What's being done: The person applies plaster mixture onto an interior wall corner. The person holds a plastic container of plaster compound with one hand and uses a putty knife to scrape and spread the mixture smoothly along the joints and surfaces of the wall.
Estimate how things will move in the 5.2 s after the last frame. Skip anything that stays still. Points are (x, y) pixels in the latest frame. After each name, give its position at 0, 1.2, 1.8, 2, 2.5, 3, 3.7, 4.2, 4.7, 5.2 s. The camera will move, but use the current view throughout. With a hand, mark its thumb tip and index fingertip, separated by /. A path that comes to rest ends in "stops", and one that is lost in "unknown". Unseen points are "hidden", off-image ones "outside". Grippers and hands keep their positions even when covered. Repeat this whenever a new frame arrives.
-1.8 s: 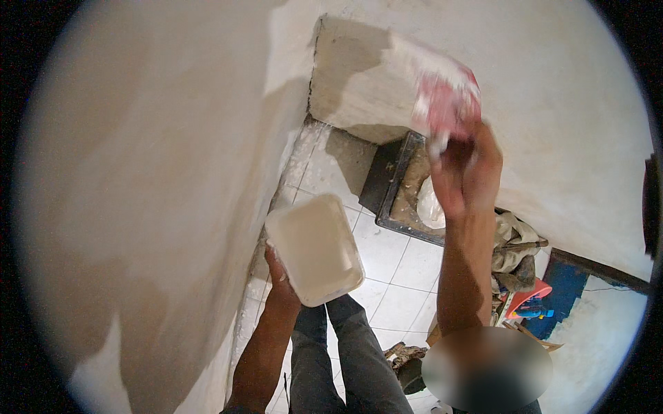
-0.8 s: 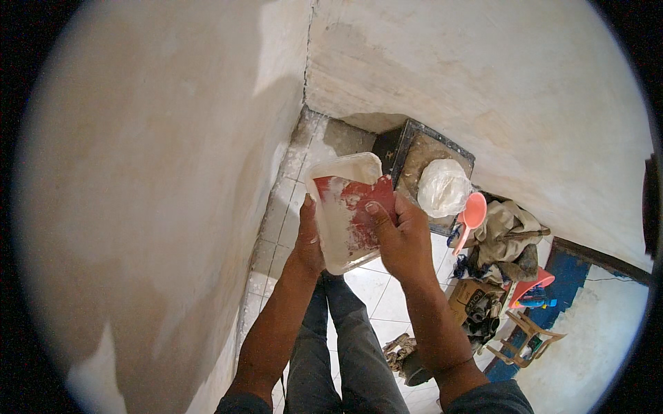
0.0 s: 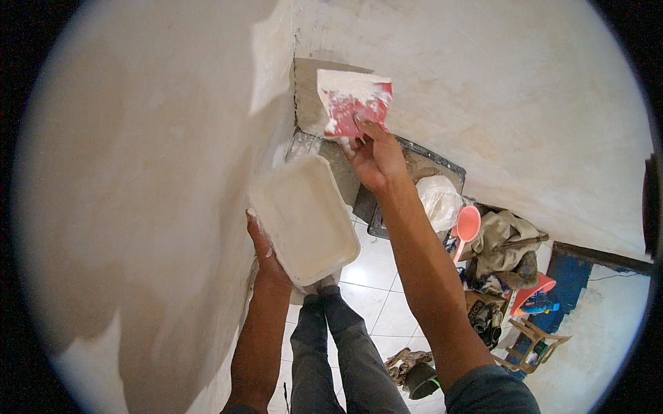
white plastic plaster container: (305, 220) (283, 246) (293, 255) (302, 255) (306, 264) (309, 266) (309, 273) (303, 273) (309, 272) (306, 263)
red putty knife: (354, 103) (338, 67) (360, 75) (375, 45) (380, 97) (380, 101) (369, 28) (404, 69) (341, 53) (329, 78)
left hand: (244, 211)/(280, 184) (218, 243)/(260, 209) (231, 247)/(269, 215) (241, 249)/(283, 218) (244, 261)/(285, 225) (247, 259)/(289, 225) (242, 267)/(291, 228) (238, 268)/(285, 232) (246, 272)/(289, 234) (246, 263)/(287, 231)
right hand: (362, 118)/(358, 108) (347, 78)/(349, 72) (374, 88)/(371, 80) (401, 53)/(393, 51) (389, 101)/(385, 96) (394, 104)/(390, 98) (388, 33)/(385, 24) (409, 89)/(411, 86) (353, 105)/(355, 99) (332, 141)/(323, 122)

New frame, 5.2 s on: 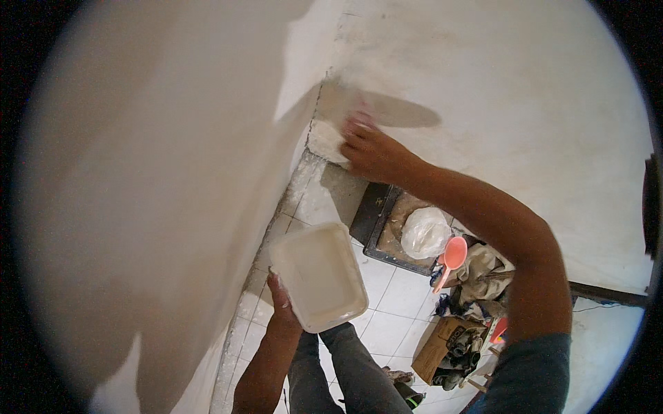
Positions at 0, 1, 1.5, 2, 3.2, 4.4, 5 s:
white plastic plaster container: (319, 276) (328, 275) (318, 281) (319, 281) (320, 280) (332, 329) outside
red putty knife: (358, 111) (395, 87) (426, 131) (440, 164) (385, 71) (560, 291) outside
left hand: (266, 271)/(303, 246) (278, 261)/(310, 243) (269, 272)/(301, 250) (269, 272)/(301, 251) (270, 270)/(304, 247) (253, 319)/(312, 279) outside/(466, 373)
right hand: (352, 169)/(347, 151) (384, 134)/(389, 134) (411, 178)/(414, 173) (421, 197)/(421, 189) (383, 142)/(384, 135) (537, 326)/(550, 316) outside/(527, 380)

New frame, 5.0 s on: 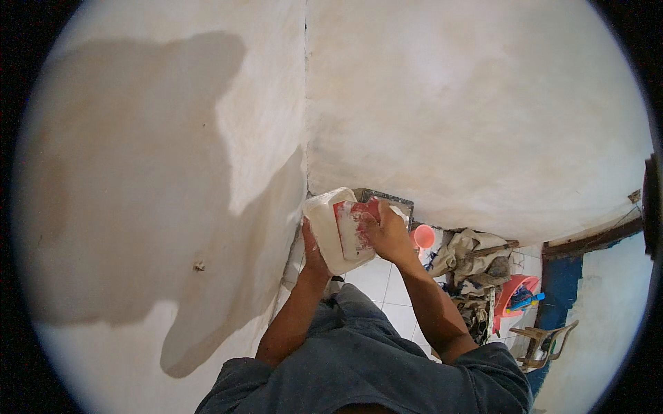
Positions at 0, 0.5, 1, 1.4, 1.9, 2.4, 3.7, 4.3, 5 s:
white plastic plaster container: (338, 231) (351, 228) (351, 228) (333, 222) (313, 223) (311, 215) (306, 221) (308, 222) (316, 216)
red putty knife: (356, 227) (352, 225) (361, 211) (367, 190) (337, 153) (336, 154) (347, 159) (347, 160) (332, 134)
left hand: (305, 216)/(340, 203) (320, 207)/(360, 200) (317, 205)/(360, 194) (292, 206)/(329, 192) (276, 214)/(296, 203) (273, 208)/(297, 198) (270, 212)/(292, 201) (271, 213)/(291, 202) (280, 206)/(301, 194)
right hand: (366, 215)/(371, 208) (360, 212)/(368, 210) (377, 195)/(370, 200) (383, 191)/(377, 184) (339, 159)/(338, 156) (340, 159)/(338, 155) (351, 164)/(349, 162) (352, 166)/(349, 164) (335, 132)/(331, 131)

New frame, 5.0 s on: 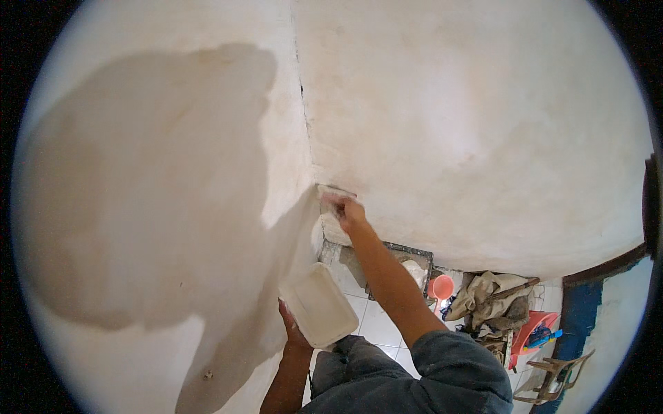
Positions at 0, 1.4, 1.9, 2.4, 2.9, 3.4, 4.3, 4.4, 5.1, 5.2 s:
white plastic plaster container: (318, 305) (355, 276) (361, 274) stops
red putty knife: (337, 197) (369, 262) (389, 253) (380, 255) (375, 252) (375, 266) (391, 262) (391, 262) (388, 265) (382, 271)
left hand: (279, 299)/(302, 278) (313, 260)/(359, 242) (317, 259)/(366, 239) (326, 256)/(367, 238) (327, 258)/(372, 240) (325, 260)/(363, 240) stops
right hand: (339, 194)/(335, 192) (382, 252)/(390, 247) (400, 240)/(408, 236) (384, 259)/(390, 247) (378, 255)/(386, 248) (380, 269)/(385, 254) (402, 252)/(410, 254) (402, 253)/(410, 254) (401, 258)/(409, 259) (396, 263)/(403, 263)

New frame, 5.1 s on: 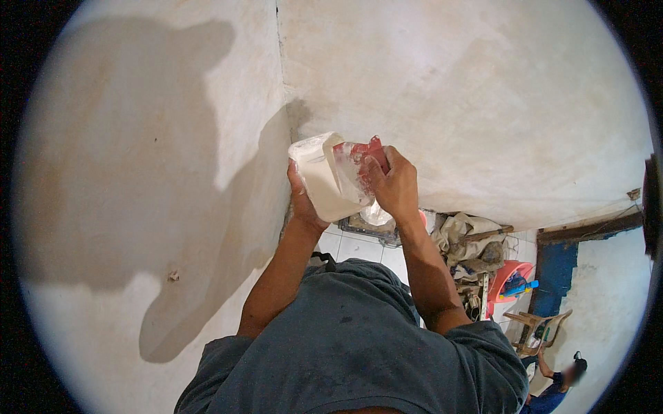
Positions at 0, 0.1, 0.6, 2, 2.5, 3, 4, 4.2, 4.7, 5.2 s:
red putty knife: (358, 168) (352, 173) (366, 167) (336, 162) (338, 163) (338, 165) (339, 158) (337, 157) (338, 156) (329, 160)
left hand: (291, 159)/(331, 145) (294, 159)/(335, 145) (293, 158)/(335, 144) (296, 158)/(338, 143) (300, 157)/(340, 142) (303, 156)/(344, 142) (306, 152)/(345, 138) (306, 151)/(343, 137) stops
right hand: (371, 160)/(379, 163) (365, 164)/(373, 166) (377, 159)/(385, 162) (345, 160)/(354, 154) (349, 155)/(359, 153) (353, 154)/(361, 152) (345, 150)/(355, 148) (345, 151)/(354, 146) (346, 152)/(352, 137) (343, 152)/(351, 144)

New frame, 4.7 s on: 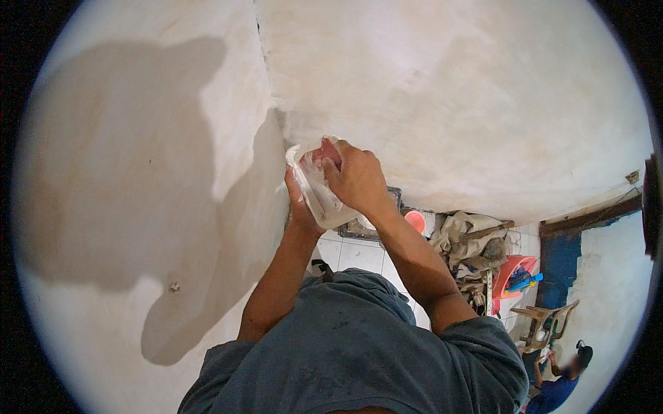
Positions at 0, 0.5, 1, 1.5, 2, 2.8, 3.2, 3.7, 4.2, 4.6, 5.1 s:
red putty knife: (320, 168) (311, 172) (330, 161) (331, 169) (346, 164) (339, 153) (347, 144) (340, 159) (356, 147) (354, 157) (352, 148)
right hand: (327, 163)/(333, 149) (324, 164)/(332, 156) (340, 151)/(349, 151) (343, 158)/(351, 158) (355, 154)/(363, 156) (344, 144)/(357, 146) (348, 142)/(358, 145) (344, 154)/(353, 151) (354, 151)/(362, 148) (359, 150)/(368, 153) (353, 154)/(361, 151)

